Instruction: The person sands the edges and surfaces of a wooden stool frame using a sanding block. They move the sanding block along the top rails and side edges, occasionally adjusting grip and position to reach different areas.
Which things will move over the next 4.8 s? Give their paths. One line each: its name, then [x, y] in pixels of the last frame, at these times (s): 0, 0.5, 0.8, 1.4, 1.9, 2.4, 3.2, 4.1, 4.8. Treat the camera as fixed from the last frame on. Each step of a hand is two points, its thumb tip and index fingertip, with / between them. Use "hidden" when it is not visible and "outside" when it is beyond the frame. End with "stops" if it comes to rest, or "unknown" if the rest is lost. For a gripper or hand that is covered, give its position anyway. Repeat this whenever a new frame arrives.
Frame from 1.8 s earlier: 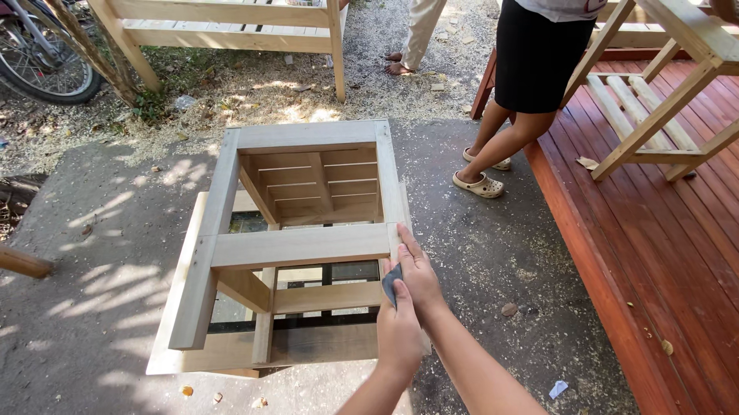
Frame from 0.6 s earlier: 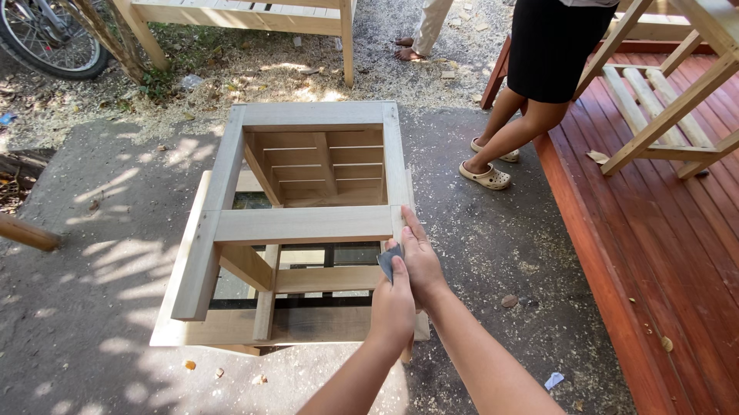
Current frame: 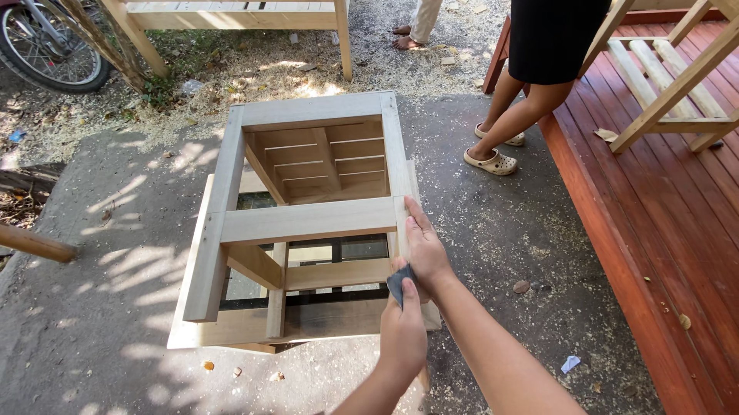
dark gray sandpaper sheet: [400, 284] [397, 259] [401, 300] [395, 248] [387, 263] [388, 280] [387, 271] [497, 186] [456, 278]
left hand: [404, 265]/[401, 249] [406, 266]/[410, 259] [407, 283]/[400, 262] [405, 264]/[412, 261] [388, 262]/[417, 269] [392, 267]/[412, 277] [393, 269]/[408, 282] [359, 210]/[346, 189] [361, 208]/[354, 215]
right hand: [412, 221]/[405, 199] [412, 221]/[404, 202] [409, 215]/[400, 195] [413, 220]/[405, 200] [411, 218]/[403, 198] [408, 219]/[400, 199] [410, 216]/[405, 197] [473, 216]/[488, 170] [406, 295]/[418, 251]

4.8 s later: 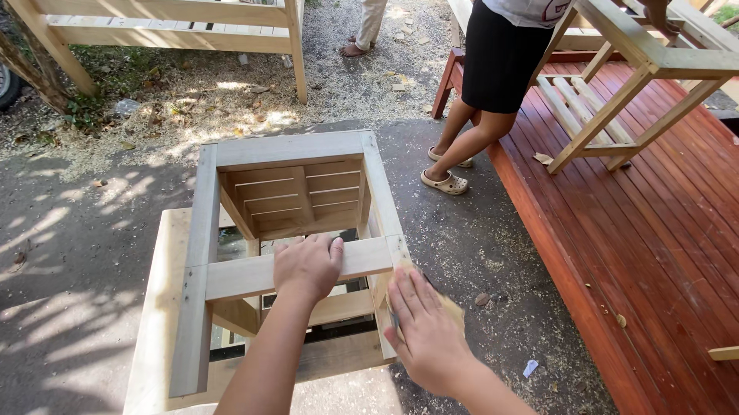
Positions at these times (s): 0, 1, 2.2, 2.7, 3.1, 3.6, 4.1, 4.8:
wooden stool frame: [294, 254] [290, 255] [298, 262] [298, 266] [296, 265] [288, 257] [288, 256] [258, 267]
dark gray sandpaper sheet: [436, 304] [380, 229] [373, 203] [376, 211] [373, 195] [395, 304] [400, 285] [406, 251]
left hand: [338, 240]/[329, 247] [332, 236]/[327, 256] [340, 239]/[317, 204] [342, 246]/[319, 210] [340, 241]/[315, 206] [333, 234]/[313, 201] [335, 231]/[320, 216] [362, 217]/[336, 235]
right hand: [390, 326]/[397, 280] [366, 234]/[382, 202] [359, 205]/[373, 175] [362, 212]/[373, 183] [359, 200]/[372, 171] [382, 314]/[397, 272] [395, 290]/[403, 259] [436, 215]/[400, 220]

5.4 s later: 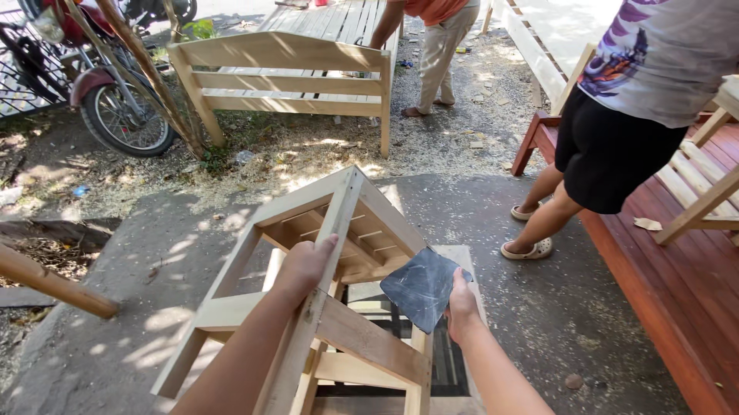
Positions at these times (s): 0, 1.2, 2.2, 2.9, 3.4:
wooden stool frame: [323, 305] [378, 319] [406, 317] [396, 282] [400, 285]
dark gray sandpaper sheet: [421, 288] [438, 266] [526, 224] [465, 242] [487, 242]
left hand: [334, 237]/[326, 265] [312, 271]/[297, 304] [347, 253]/[337, 232] [358, 259]/[341, 232] [373, 255]/[349, 225]
right hand: [459, 265]/[432, 266] [476, 242]/[462, 256] [537, 222]/[537, 234] [437, 259]/[439, 230] [443, 241]/[455, 221]

